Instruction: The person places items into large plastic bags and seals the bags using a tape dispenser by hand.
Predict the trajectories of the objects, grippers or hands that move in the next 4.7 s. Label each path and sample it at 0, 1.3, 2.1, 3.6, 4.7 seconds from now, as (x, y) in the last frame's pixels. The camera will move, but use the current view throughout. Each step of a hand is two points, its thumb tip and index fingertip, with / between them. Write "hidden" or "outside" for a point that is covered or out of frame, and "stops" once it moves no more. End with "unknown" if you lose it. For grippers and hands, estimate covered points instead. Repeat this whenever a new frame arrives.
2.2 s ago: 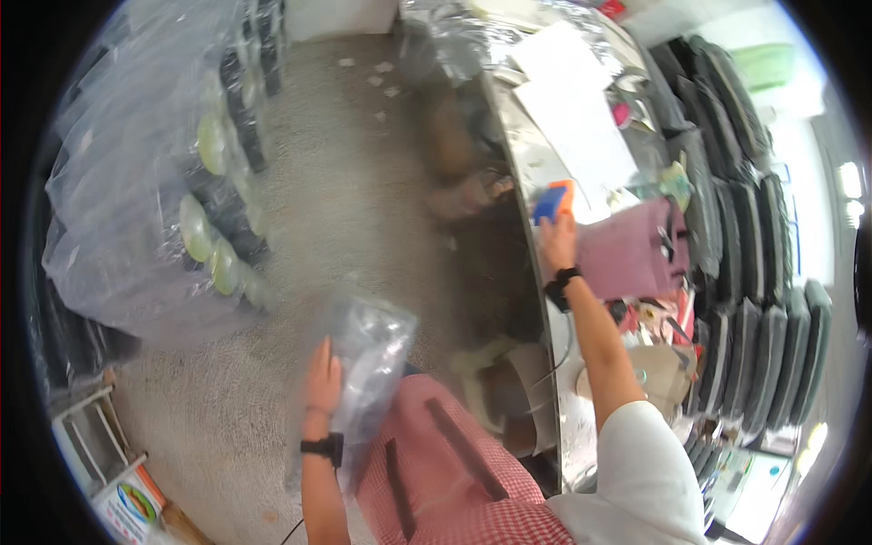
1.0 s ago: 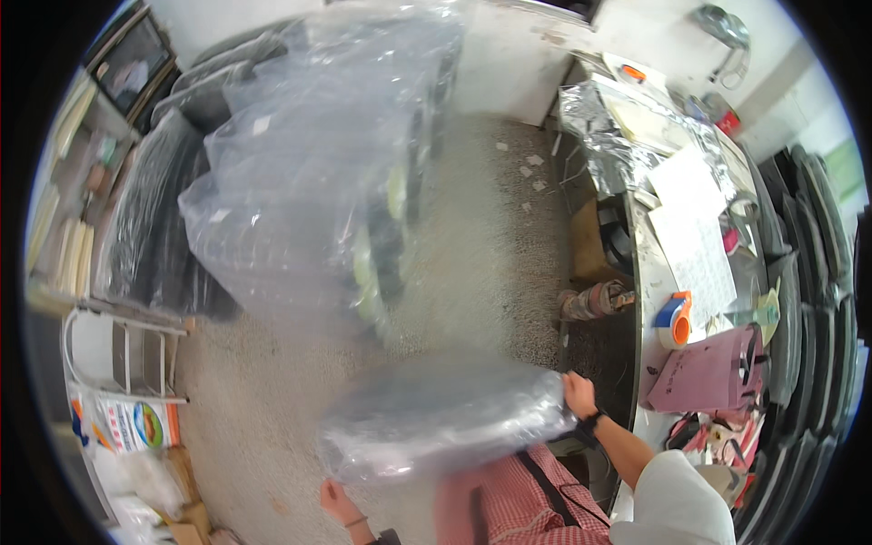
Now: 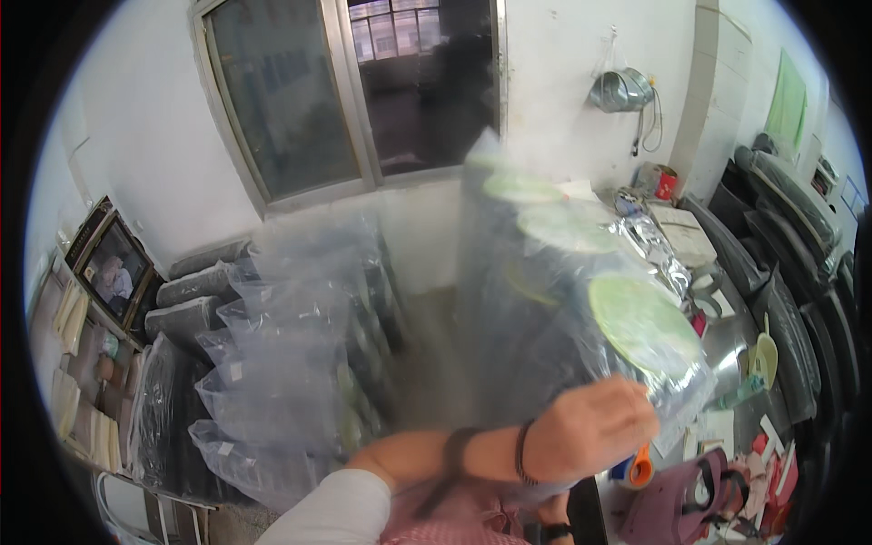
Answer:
clear plastic bag of dark rolls: (266, 463) (266, 463) (322, 526) outside outside
left hand: (624, 426)/(636, 418) (336, 440)/(302, 436) outside outside outside
right hand: (565, 438)/(552, 434) (443, 333)/(442, 338) (330, 536)/(333, 534) outside (526, 490)/(531, 485)

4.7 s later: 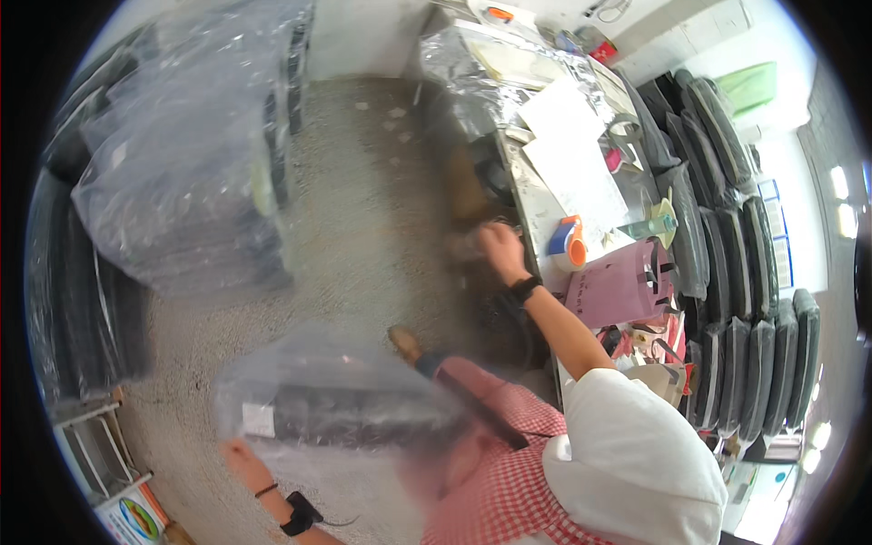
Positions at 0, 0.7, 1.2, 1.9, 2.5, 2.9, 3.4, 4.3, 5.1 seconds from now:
blue and orange tape dispenser: (568, 243) (528, 227) (216, 438) (241, 434) (208, 404) (195, 407) (203, 410) (204, 397) (377, 399)
clear plastic bag of dark rolls: (341, 413) (334, 408) (287, 435) (247, 446) (243, 414) (267, 413) (280, 417) (288, 412) (278, 388)
left hand: (233, 447)/(228, 447) (236, 434)/(236, 434) (300, 458)/(297, 447) (183, 403)/(188, 401) (330, 468)/(314, 451) (390, 424)/(355, 412) (421, 447)/(410, 432) (422, 407)/(399, 402) (337, 388)/(335, 386)
right hand: (477, 234)/(478, 232) (540, 237)/(530, 236) (233, 451)/(227, 435) (256, 454)/(257, 443) (204, 406)/(223, 403) (189, 410)/(211, 407) (193, 414)/(210, 402) (193, 398)/(216, 393) (405, 411)/(392, 396)

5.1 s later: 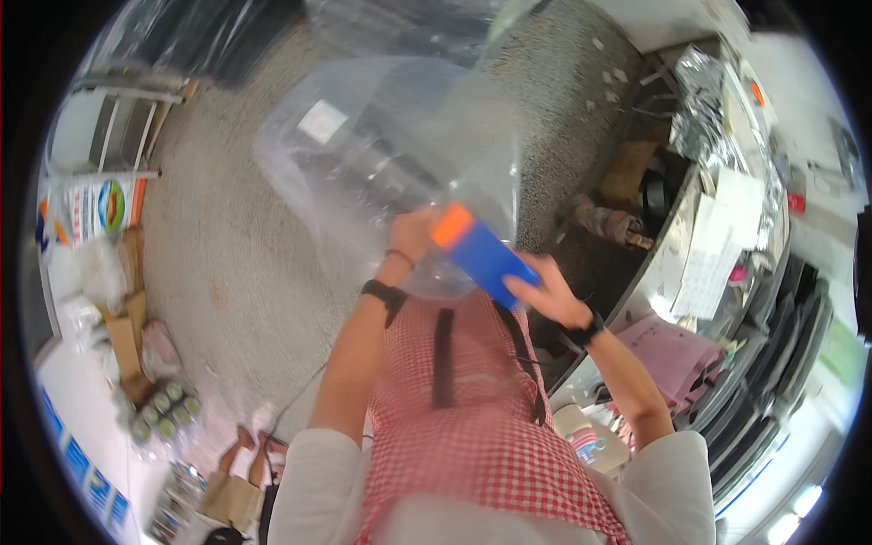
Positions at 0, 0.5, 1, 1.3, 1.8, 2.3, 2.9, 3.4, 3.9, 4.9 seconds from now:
blue and orange tape dispenser: (481, 255) (522, 291) (592, 240) (679, 288) stops
clear plastic bag of dark rolls: (388, 170) (422, 179) (448, 170) (513, 170) (543, 165) (527, 169) (450, 220) (479, 204) (498, 196) (440, 210)
left hand: (440, 217)/(436, 215) (432, 205)/(423, 218) (425, 176)/(426, 188) (501, 169)/(496, 175) (517, 186)/(508, 191) (455, 228)/(419, 201) (316, 216)/(313, 200) (379, 200)/(385, 188) (557, 192)/(554, 181) (331, 184)/(333, 161)
right hand: (505, 285)/(500, 264) (514, 296)/(525, 296) (596, 248)/(599, 248) (672, 279)/(674, 293) (591, 211)/(606, 191) (549, 268)/(546, 260) (533, 304)/(547, 282) (542, 286)/(541, 290) (527, 266)/(526, 248) (534, 277)/(527, 273)

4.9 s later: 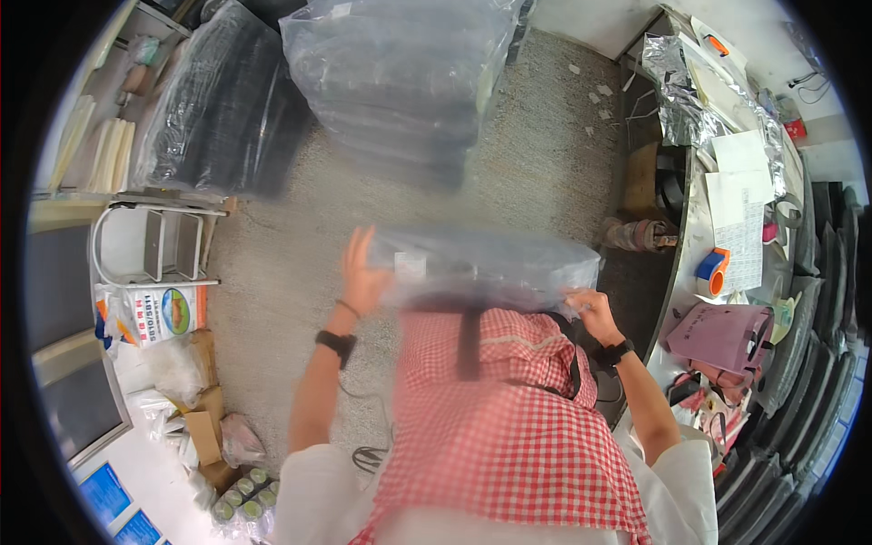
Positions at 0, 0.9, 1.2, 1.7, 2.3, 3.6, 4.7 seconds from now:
clear plastic bag of dark rolls: (477, 270) (488, 277) (486, 267) (472, 254) (476, 251) (472, 226) (467, 241)
left hand: (386, 270)/(384, 252) (399, 282)/(403, 280) (393, 275)/(390, 274) (453, 297)/(457, 290) (461, 271)/(455, 276) (471, 222)/(458, 232) (452, 254)/(447, 247)
right hand: (569, 302)/(563, 301) (565, 306)/(561, 301) (554, 301)/(549, 290) (472, 302)/(479, 296) (465, 289)/(474, 262) (563, 248)/(571, 232) (522, 260)/(532, 268)

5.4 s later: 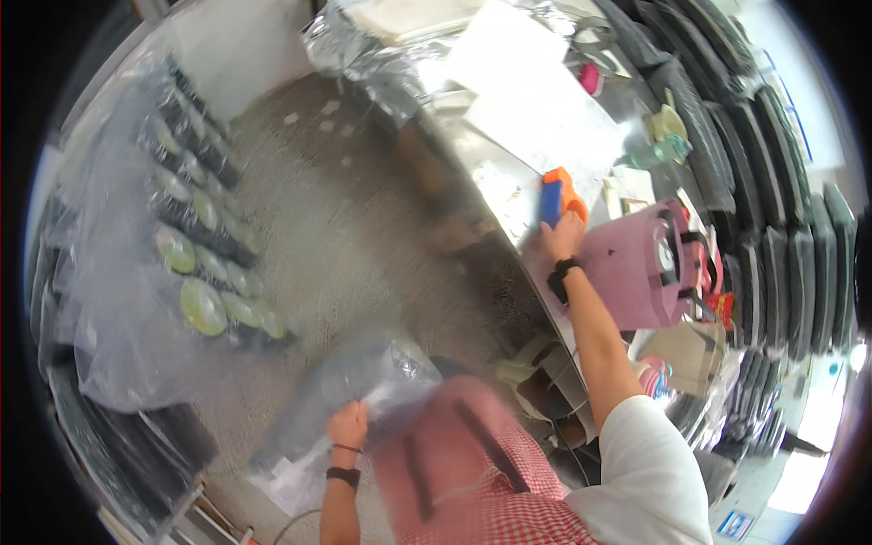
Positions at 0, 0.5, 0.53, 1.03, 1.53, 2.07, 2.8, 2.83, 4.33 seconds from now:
blue and orange tape dispenser: (560, 200) (414, 362) (389, 376) (349, 437) (417, 427) (330, 465) (345, 463) (346, 460) (354, 472)
clear plastic bag of dark rolls: (347, 416) (331, 418) (331, 421) (324, 432) (319, 409) (317, 426) (296, 422) (301, 423) (320, 418)
left hand: (364, 403)/(357, 413) (370, 406)/(363, 415) (371, 406)/(365, 416) (367, 405)/(362, 409) (358, 385)/(358, 384) (325, 447)/(316, 440) (283, 423)/(282, 427) (287, 426)/(284, 430) (266, 461)/(250, 438)
right hand: (550, 225)/(569, 220) (456, 342)/(447, 344) (429, 352)/(420, 355) (384, 445)/(388, 427) (432, 449)/(437, 422) (347, 452)/(346, 443) (359, 478)/(369, 467) (354, 467)/(367, 457) (352, 480)/(350, 471)

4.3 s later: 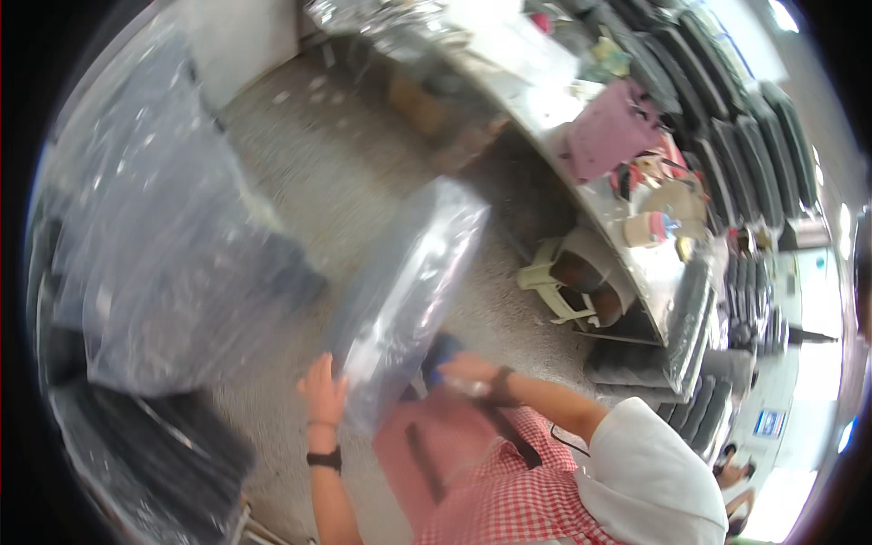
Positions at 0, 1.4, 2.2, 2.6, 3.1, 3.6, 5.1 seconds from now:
blue and orange tape dispenser: (447, 362) (551, 104) stops
clear plastic bag of dark rolls: (406, 300) (436, 258) (519, 106) outside hidden hidden hidden
clear plastic bag of dark rolls: (191, 307) (191, 307) (191, 307) (191, 307) (191, 307) (191, 307) (328, 324)
left hand: (349, 382)/(327, 357) (360, 379)/(366, 385) (492, 5)/(487, 9) unknown
right hand: (448, 371)/(441, 366) (505, 197)/(509, 197) (596, 217)/(595, 228) (429, 46)/(424, 47) unknown

